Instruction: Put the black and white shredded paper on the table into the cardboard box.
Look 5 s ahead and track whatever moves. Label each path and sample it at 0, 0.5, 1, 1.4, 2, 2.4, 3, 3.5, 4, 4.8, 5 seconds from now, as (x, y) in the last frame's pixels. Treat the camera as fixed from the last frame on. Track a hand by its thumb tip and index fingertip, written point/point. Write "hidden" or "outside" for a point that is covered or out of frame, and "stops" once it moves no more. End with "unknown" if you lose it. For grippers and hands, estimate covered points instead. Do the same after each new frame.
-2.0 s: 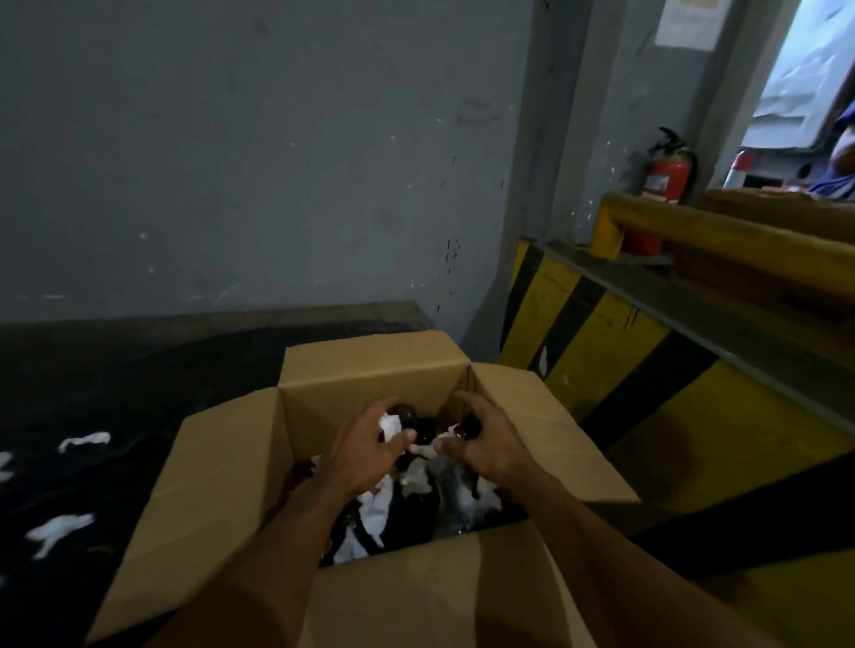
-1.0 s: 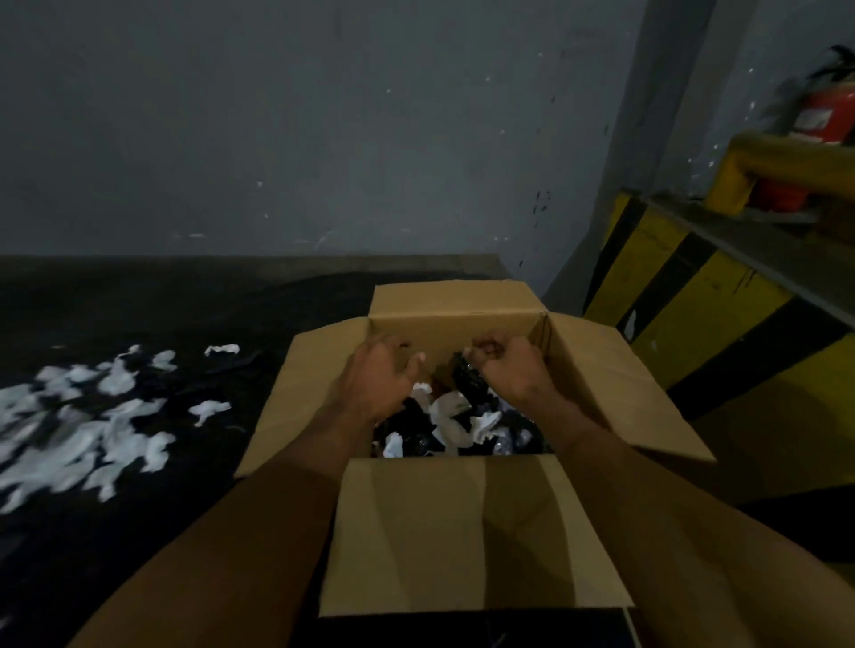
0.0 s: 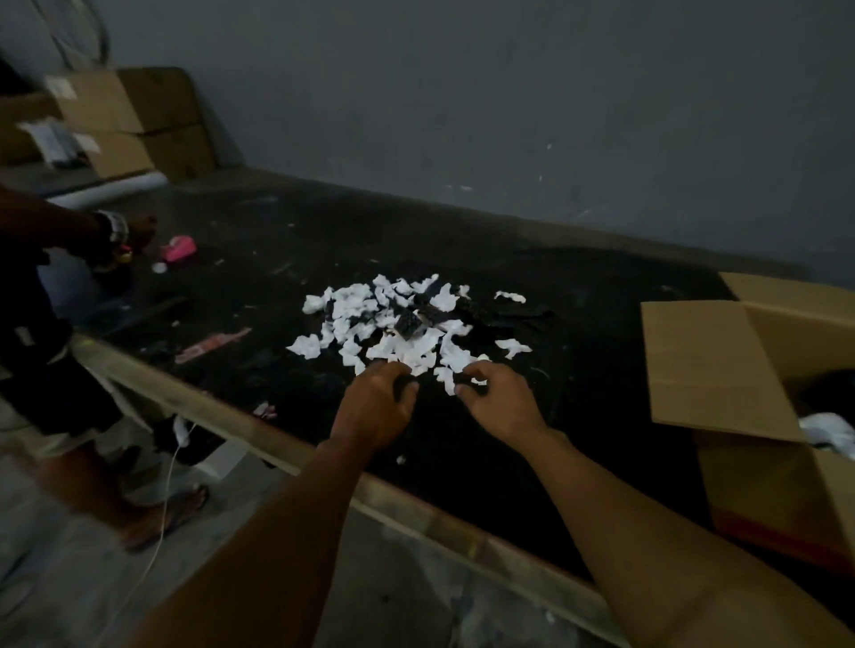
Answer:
handful of black and white shredded paper: (419, 358) (419, 358) (424, 359) (416, 361) (398, 366) (406, 370) (417, 376) (424, 323) (469, 277) outside outside
handful of black and white shredded paper: (452, 374) (452, 374) (447, 383) (454, 386) (452, 384) (457, 383) (470, 379) (485, 333) (570, 283) outside outside
left hand: (416, 385)/(411, 367) (423, 355)/(419, 333) (424, 369)/(423, 362) (417, 361)/(409, 359) (399, 371)/(380, 346) (410, 364)/(399, 364) (429, 371)/(416, 376) (436, 335)/(428, 303) (495, 296)/(485, 253) outside outside
right hand: (455, 388)/(462, 373) (446, 362)/(455, 334) (434, 373)/(438, 352) (442, 363)/(444, 359) (441, 369)/(449, 360) (445, 370)/(449, 358) (460, 372)/(461, 357) (471, 328)/(476, 310) (543, 272)/(562, 256) outside outside

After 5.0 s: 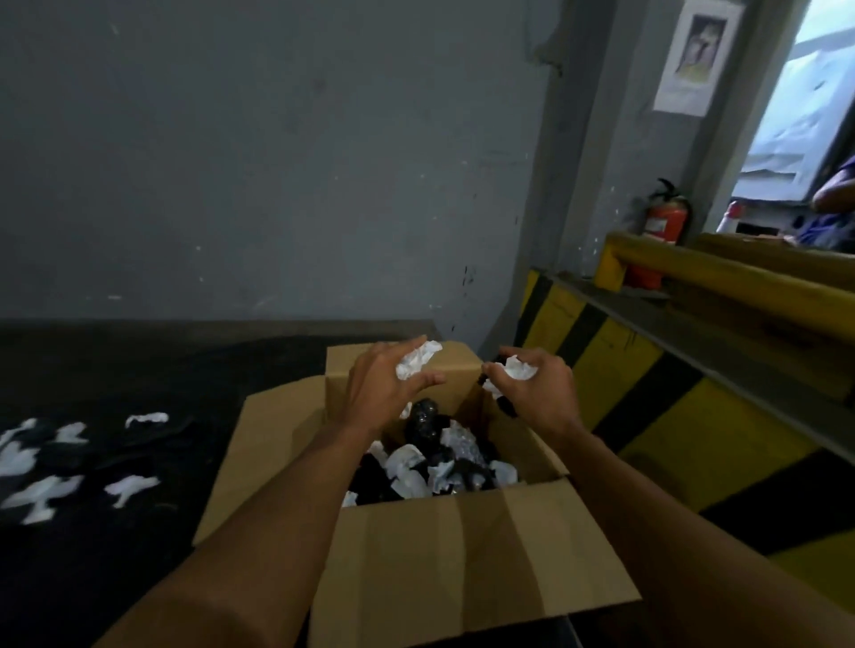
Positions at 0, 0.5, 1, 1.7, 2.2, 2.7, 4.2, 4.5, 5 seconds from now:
handful of black and white shredded paper: (417, 359) (381, 395) (383, 428) (369, 440) hidden hidden hidden hidden hidden
handful of black and white shredded paper: (513, 371) (445, 391) (424, 401) (441, 422) hidden hidden hidden hidden hidden
left hand: (444, 375)/(423, 337) (404, 401)/(386, 388) (372, 408)/(360, 404) (377, 368)/(358, 348) (197, 466)/(137, 428) outside outside outside outside
right hand: (485, 363)/(495, 363) (425, 393)/(437, 399) (413, 397)/(416, 397) (425, 358)/(426, 349) (262, 421)/(277, 379) outside outside outside outside

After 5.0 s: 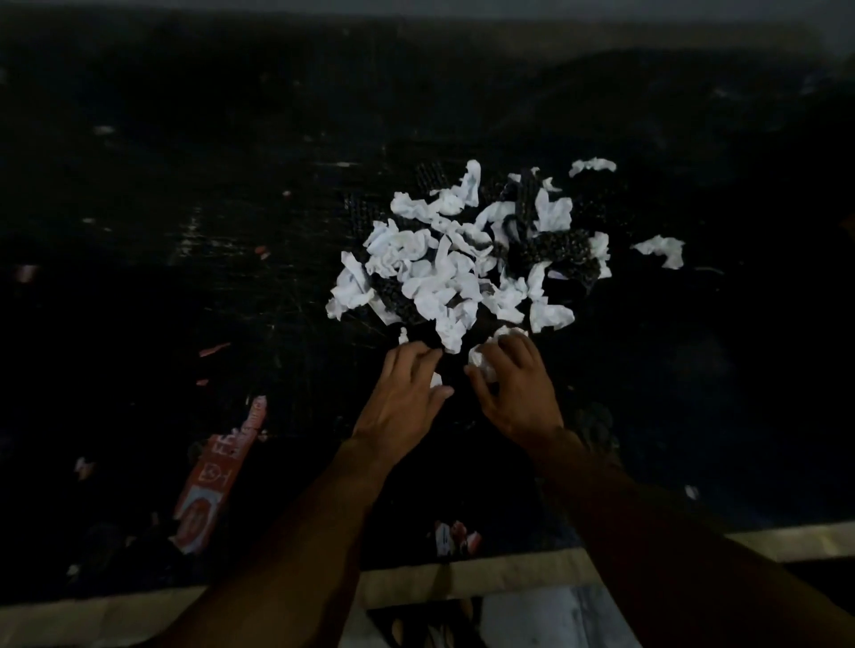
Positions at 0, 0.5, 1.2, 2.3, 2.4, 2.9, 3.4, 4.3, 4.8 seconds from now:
handful of white shredded paper: (427, 374) (425, 374) (508, 312) (585, 352) (640, 366) outside outside outside outside
handful of black and white shredded paper: (489, 355) (497, 369) (538, 312) (707, 347) (774, 359) outside outside outside outside
left hand: (449, 385)/(436, 353) (418, 392)/(431, 377) (524, 328)/(522, 325) (634, 366)/(583, 304) (698, 380)/(628, 301) outside outside outside outside
right hand: (471, 367)/(482, 355) (492, 369)/(490, 353) (536, 315)/(538, 303) (661, 357)/(675, 307) (721, 370)/(733, 310) outside outside outside outside

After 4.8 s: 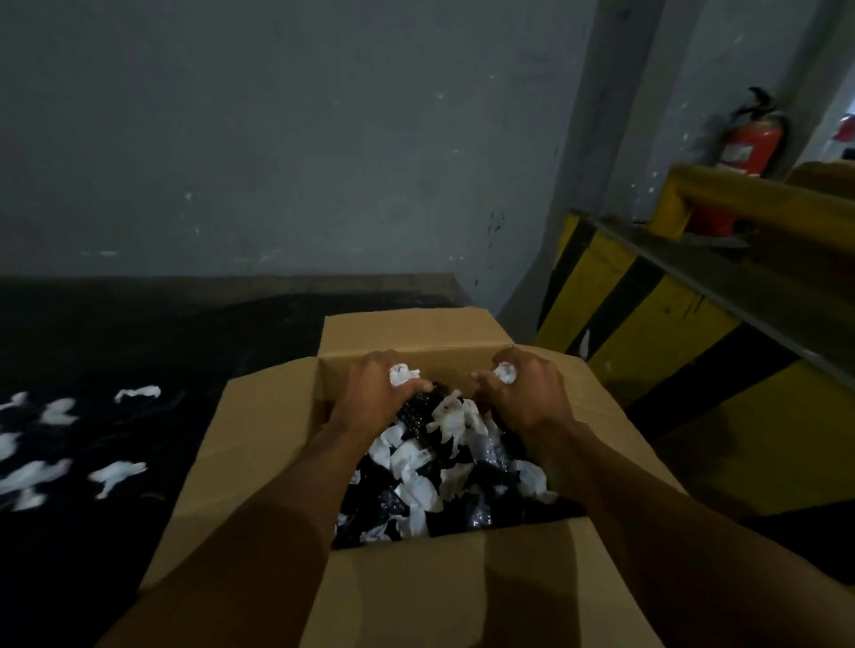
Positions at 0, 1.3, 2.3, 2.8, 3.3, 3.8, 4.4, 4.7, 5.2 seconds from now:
handful of white shredded paper: (403, 375) (369, 441) hidden hidden hidden hidden hidden hidden hidden
handful of black and white shredded paper: (504, 373) (449, 423) hidden hidden hidden hidden hidden hidden hidden
left hand: (433, 384)/(410, 372) (393, 358)/(369, 331) outside outside outside outside outside outside outside
right hand: (474, 373)/(495, 363) (441, 352)/(458, 329) outside outside outside outside outside outside outside

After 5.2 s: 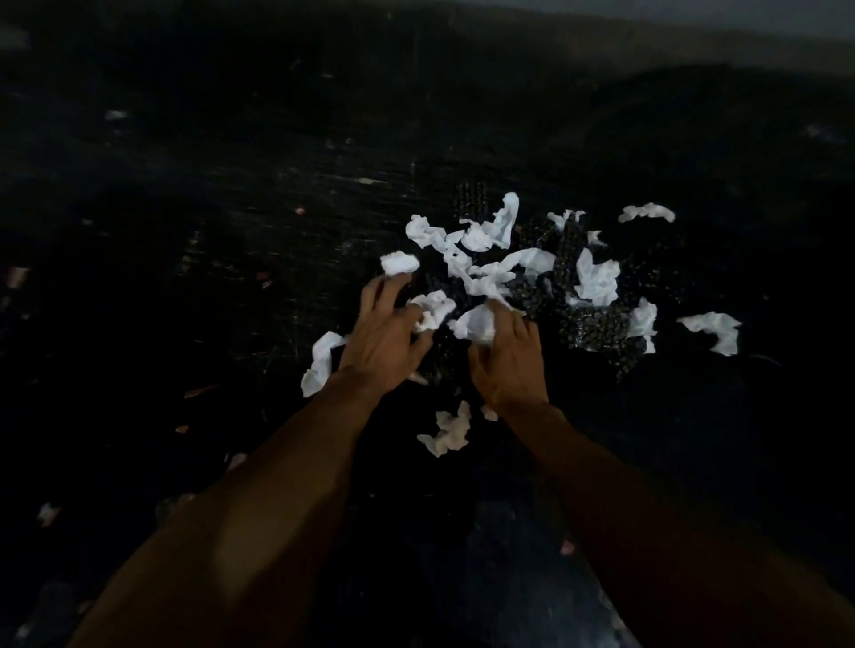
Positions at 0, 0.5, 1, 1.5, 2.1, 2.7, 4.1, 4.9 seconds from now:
handful of black and white shredded paper: (427, 310) (421, 319) (382, 277) (418, 385) (415, 379) (456, 441) outside outside
handful of black and white shredded paper: (477, 325) (472, 338) (488, 348) (490, 379) (492, 378) (508, 381) outside hidden
left hand: (423, 332)/(416, 322) (430, 327)/(406, 318) (371, 286)/(371, 265) (403, 387)/(393, 382) (391, 377)/(394, 357) (465, 454)/(454, 396) outside unknown
right hand: (476, 346)/(488, 313) (478, 344)/(473, 324) (492, 359)/(484, 339) (483, 383)/(489, 366) (479, 369)/(488, 375) (490, 381)/(500, 360) outside unknown

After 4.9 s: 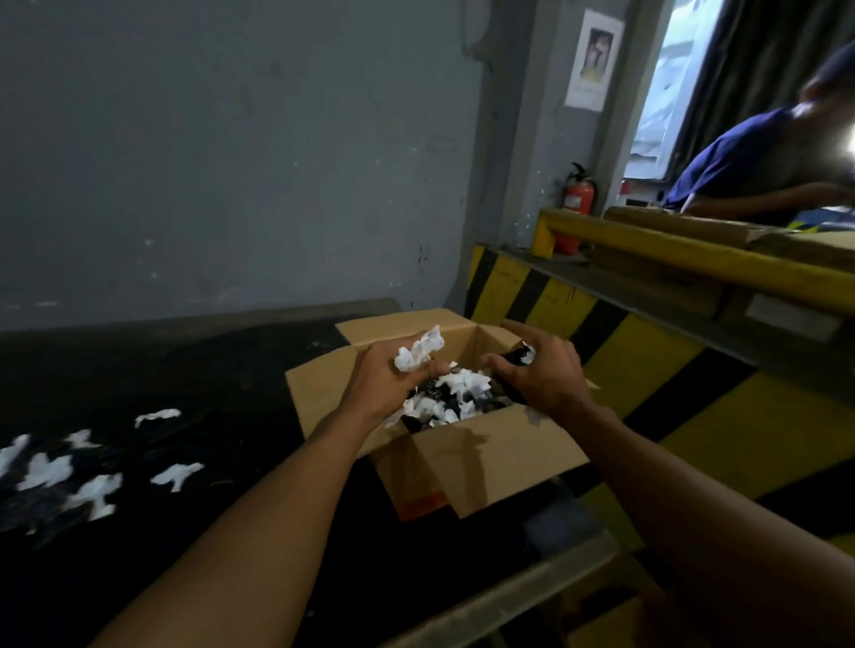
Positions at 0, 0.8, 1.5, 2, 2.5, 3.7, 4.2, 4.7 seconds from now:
handful of black and white shredded paper: (418, 351) (427, 350) (421, 391) (401, 398) (401, 398) hidden hidden hidden
handful of black and white shredded paper: (521, 355) (488, 341) (469, 366) (470, 360) hidden hidden hidden hidden
handful of black and white shredded paper: hidden hidden (94, 495) (94, 495) (94, 495) (87, 488) (91, 518) (113, 512)
handful of black and white shredded paper: hidden hidden (286, 429) hidden hidden (176, 469) (111, 496) (190, 479)
left hand: (447, 369)/(426, 375) (444, 353)/(430, 366) (449, 402)/(424, 375) (366, 363)/(330, 349) (67, 534)/outside (92, 494)/(61, 482) (83, 522)/(70, 526) (96, 512)/(83, 512)
right hand: (483, 355)/(503, 322) (467, 337)/(469, 341) (479, 370)/(460, 364) (396, 340)/(387, 333) (165, 465)/(162, 447) (139, 461)/(145, 441) (84, 490)/(99, 483) (159, 465)/(168, 465)

